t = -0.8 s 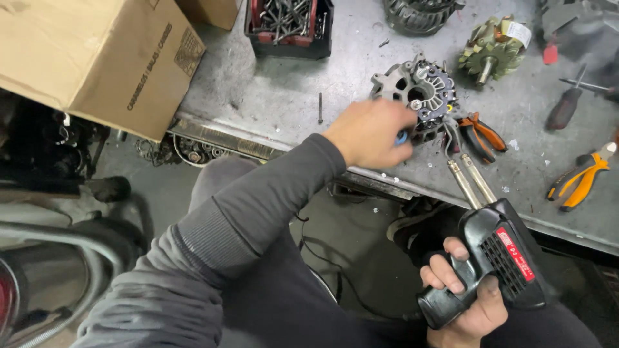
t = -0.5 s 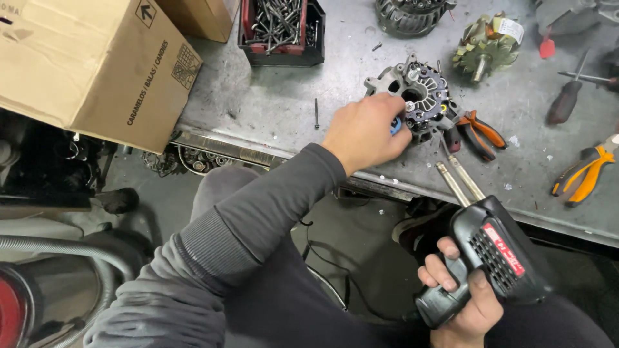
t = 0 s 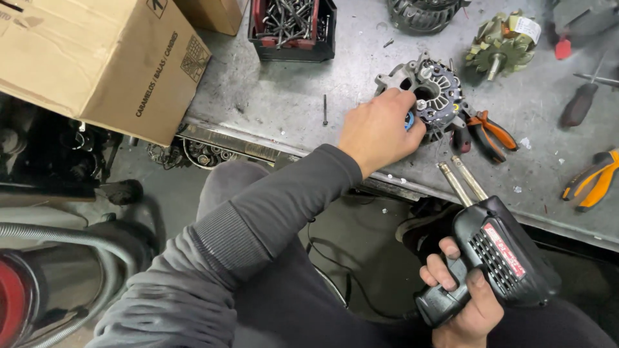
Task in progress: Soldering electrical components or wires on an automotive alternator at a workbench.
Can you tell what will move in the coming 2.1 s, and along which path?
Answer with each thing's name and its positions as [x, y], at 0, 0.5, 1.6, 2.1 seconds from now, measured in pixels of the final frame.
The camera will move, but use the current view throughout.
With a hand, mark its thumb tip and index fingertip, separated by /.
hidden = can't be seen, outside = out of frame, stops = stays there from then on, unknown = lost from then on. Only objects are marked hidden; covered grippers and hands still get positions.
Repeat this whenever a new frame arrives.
black soldering gun: [493, 253] [509, 260] [525, 265] [529, 263]
small blue solder wire spool: [409, 120] [393, 129] hidden [353, 79]
left hand: [419, 121]/[408, 110] [401, 132]/[397, 116] [388, 126]/[367, 67] [362, 100]/[355, 81]
right hand: [478, 274]/[465, 246] [503, 289]/[479, 249] [516, 288]/[499, 247] [516, 294]/[494, 254]

